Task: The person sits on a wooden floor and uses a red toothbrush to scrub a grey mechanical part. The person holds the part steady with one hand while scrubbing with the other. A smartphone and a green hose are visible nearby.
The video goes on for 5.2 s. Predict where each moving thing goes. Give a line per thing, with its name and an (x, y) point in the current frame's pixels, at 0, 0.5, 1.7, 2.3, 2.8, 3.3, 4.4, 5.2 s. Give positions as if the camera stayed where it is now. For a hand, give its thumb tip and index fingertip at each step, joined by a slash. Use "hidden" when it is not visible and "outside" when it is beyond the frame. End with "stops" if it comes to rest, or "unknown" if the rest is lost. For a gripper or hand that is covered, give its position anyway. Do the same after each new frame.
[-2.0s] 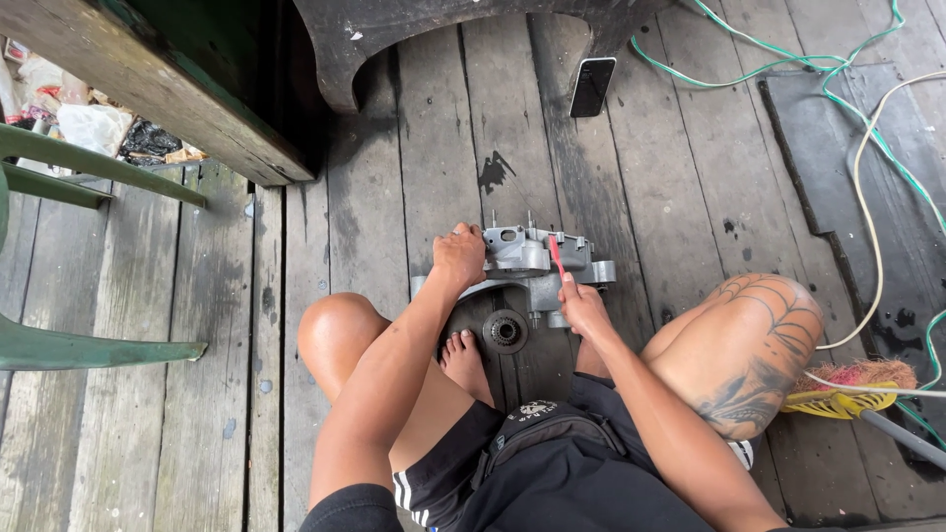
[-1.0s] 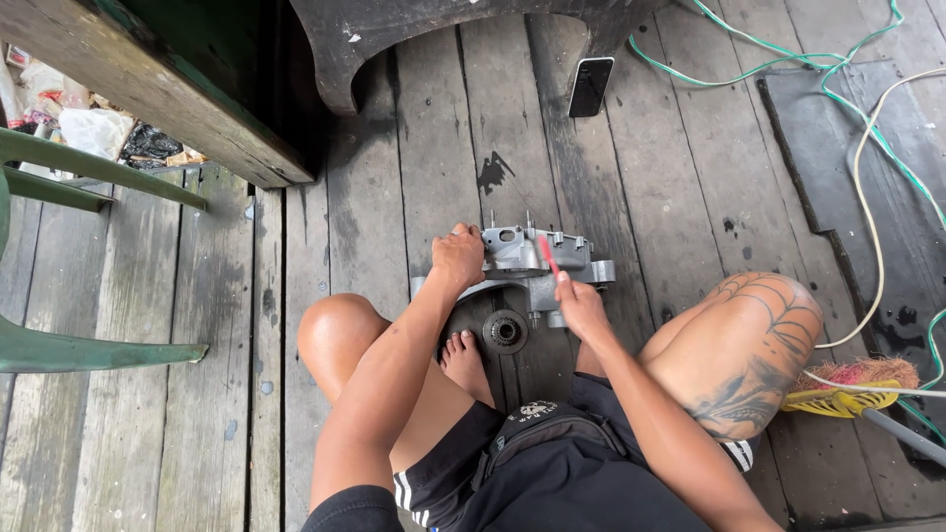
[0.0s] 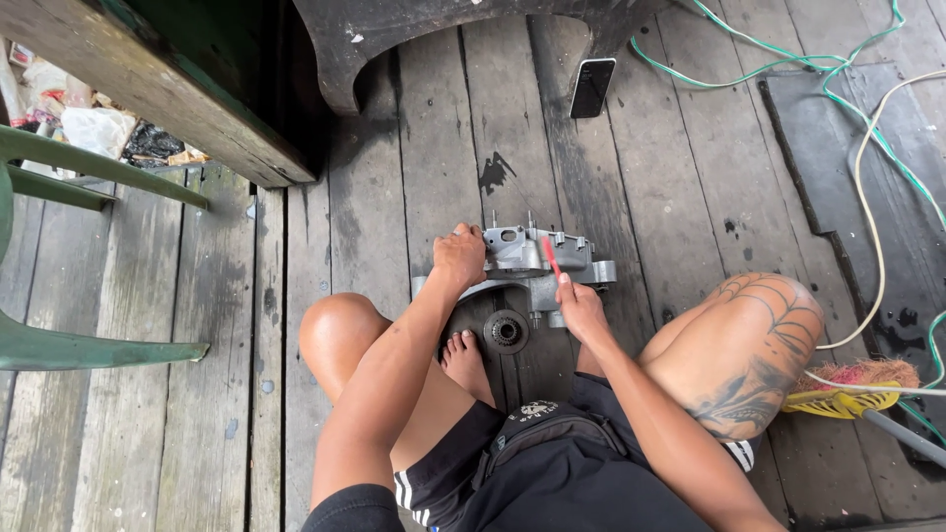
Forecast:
red toothbrush: (553, 260) (556, 258) (591, 259) (583, 264) (581, 263) (580, 261) (567, 256) (564, 251)
right hand: (565, 277)/(559, 306) (568, 277)/(560, 304) (595, 276)/(578, 291) (589, 278)/(572, 296) (587, 276)/(571, 296) (586, 275)/(570, 294) (574, 264)/(561, 282) (574, 264)/(561, 287)

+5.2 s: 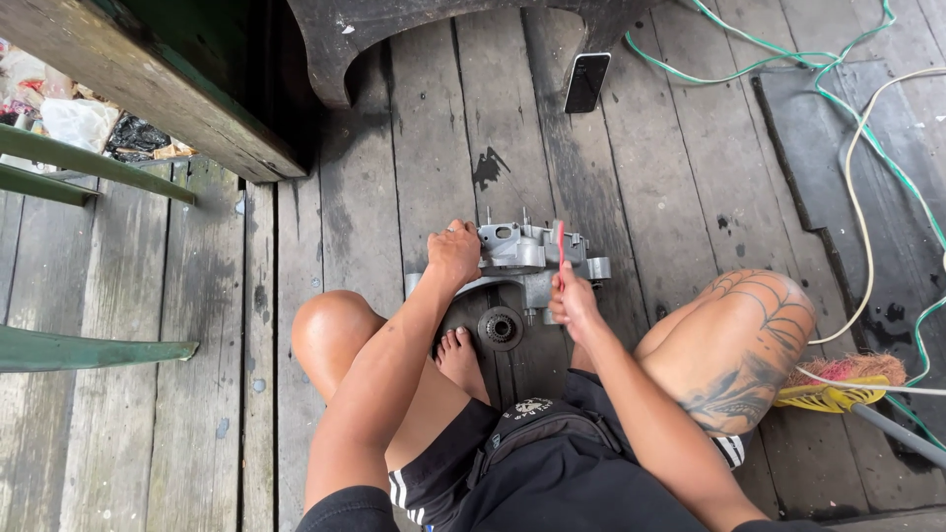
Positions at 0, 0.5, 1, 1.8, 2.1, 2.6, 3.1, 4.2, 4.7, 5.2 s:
right hand: (570, 261)/(557, 284) (551, 269)/(547, 298) (561, 270)/(554, 298) (561, 267)/(553, 295) (564, 268)/(556, 294) stops

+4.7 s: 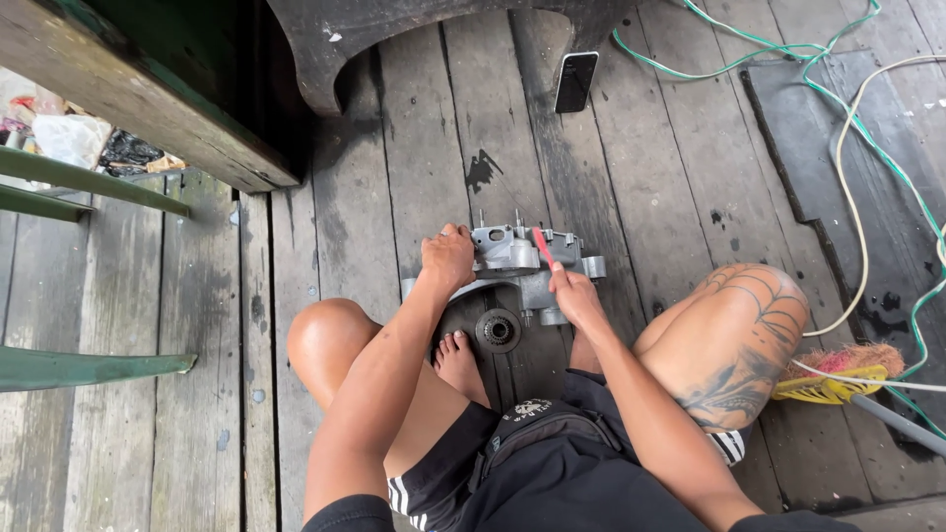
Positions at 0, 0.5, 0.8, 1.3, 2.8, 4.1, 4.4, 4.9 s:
red toothbrush: (545, 253) (550, 251) (545, 253) (545, 251) (515, 249) (507, 254) (508, 240) (514, 239)
right hand: (557, 266)/(551, 294) (562, 266)/(553, 294) (556, 268)/(549, 294) (558, 268)/(553, 296) (547, 254)/(544, 273) (535, 256)/(536, 271) (533, 244)/(535, 262) (541, 242)/(542, 261)

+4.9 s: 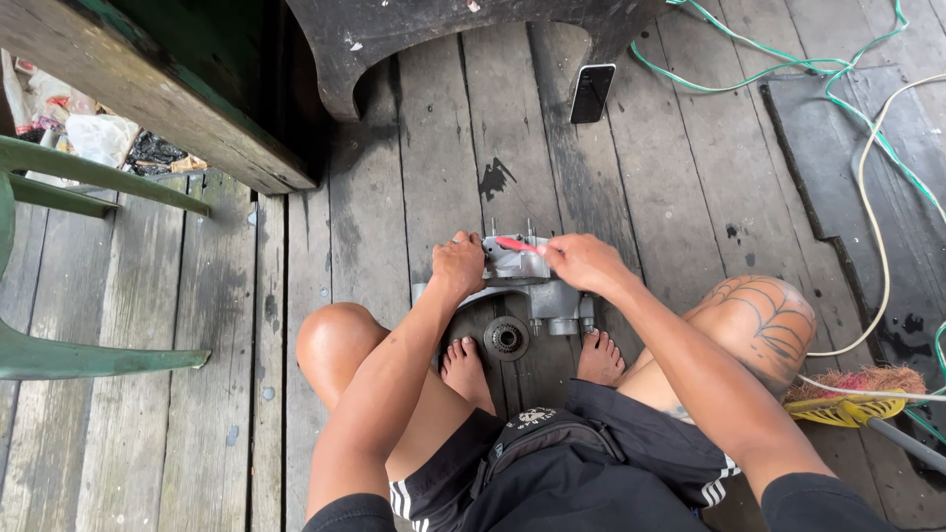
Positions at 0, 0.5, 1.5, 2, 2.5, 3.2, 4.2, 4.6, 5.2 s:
red toothbrush: (523, 247) (535, 250) (544, 250) (566, 266) (570, 265) (590, 278) (593, 266) (583, 264) (586, 252)
left hand: (482, 284)/(468, 244) (480, 283)/(467, 242) (480, 283)/(467, 243) (479, 283)/(467, 243) (481, 284)/(469, 241) (479, 276)/(467, 239) (482, 267)/(470, 229) stops
right hand: (550, 251)/(551, 269) (561, 257)/(562, 276) (569, 256)/(572, 277) (579, 284)/(576, 308) (580, 283)/(572, 305) (597, 294)/(579, 311) (603, 274)/(586, 290) (589, 275)/(575, 287) (592, 260)/(576, 270)

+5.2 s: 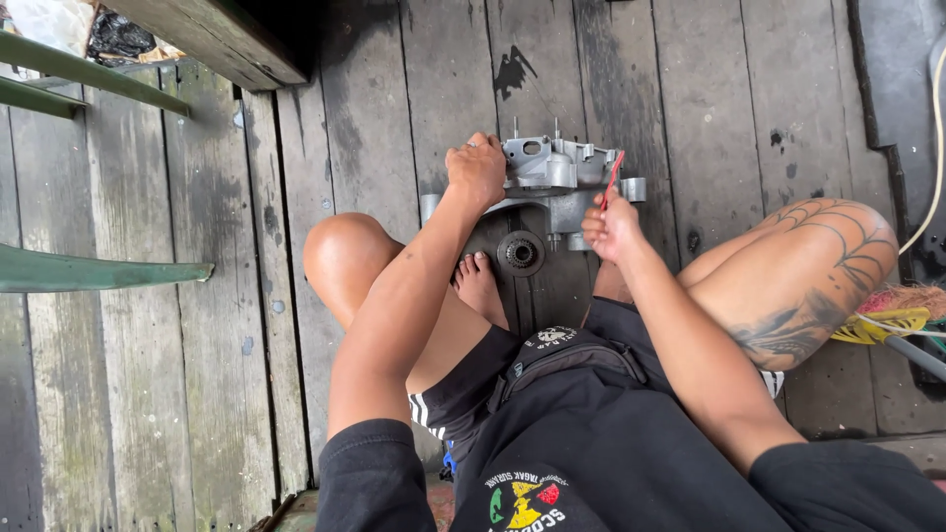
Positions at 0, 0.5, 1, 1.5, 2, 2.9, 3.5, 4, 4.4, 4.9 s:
red toothbrush: (612, 179) (600, 173) (578, 166) (580, 172) (591, 186) (590, 191) (589, 185) (583, 188) (558, 189) (550, 188)
right hand: (618, 187)/(600, 199) (607, 186)/(593, 211) (589, 188)/(575, 214) (592, 194)/(578, 220) (598, 207)/(582, 232) (593, 210)/(575, 234) (595, 210)/(579, 232) (591, 209)/(576, 232) (574, 210)/(563, 236) (570, 208)/(563, 236)

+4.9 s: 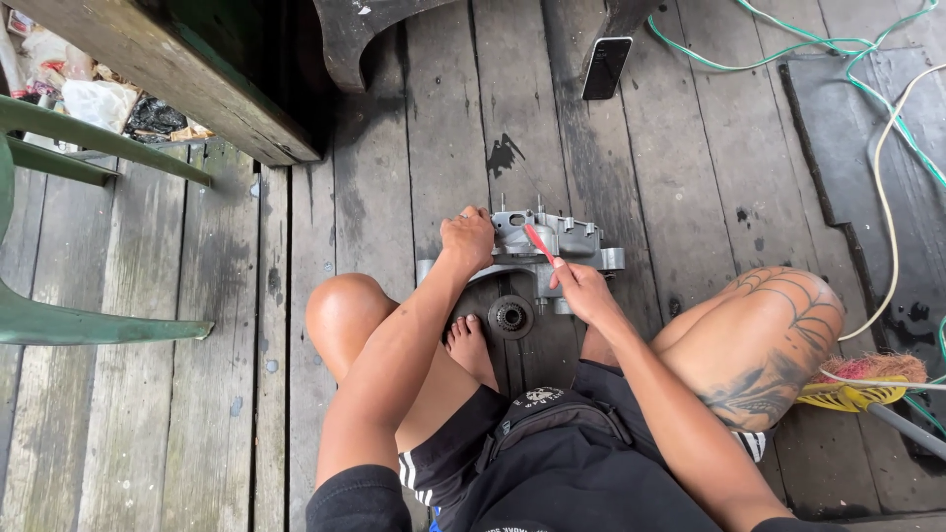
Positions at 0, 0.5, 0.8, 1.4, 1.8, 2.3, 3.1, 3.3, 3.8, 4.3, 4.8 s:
red toothbrush: (541, 245) (539, 237) (534, 225) (540, 215) (533, 225) (526, 226) (539, 227) (528, 226) (520, 218) (545, 223) (536, 214)
right hand: (560, 264)/(554, 290) (563, 237)/(579, 259) (564, 232)/(571, 253) (572, 215)/(576, 239) (563, 226)/(568, 250) (553, 226)/(562, 250) (571, 225)/(577, 248) (557, 228)/(567, 252) (544, 220)/(555, 248) (577, 222)/(576, 234) (567, 216)/(564, 231)

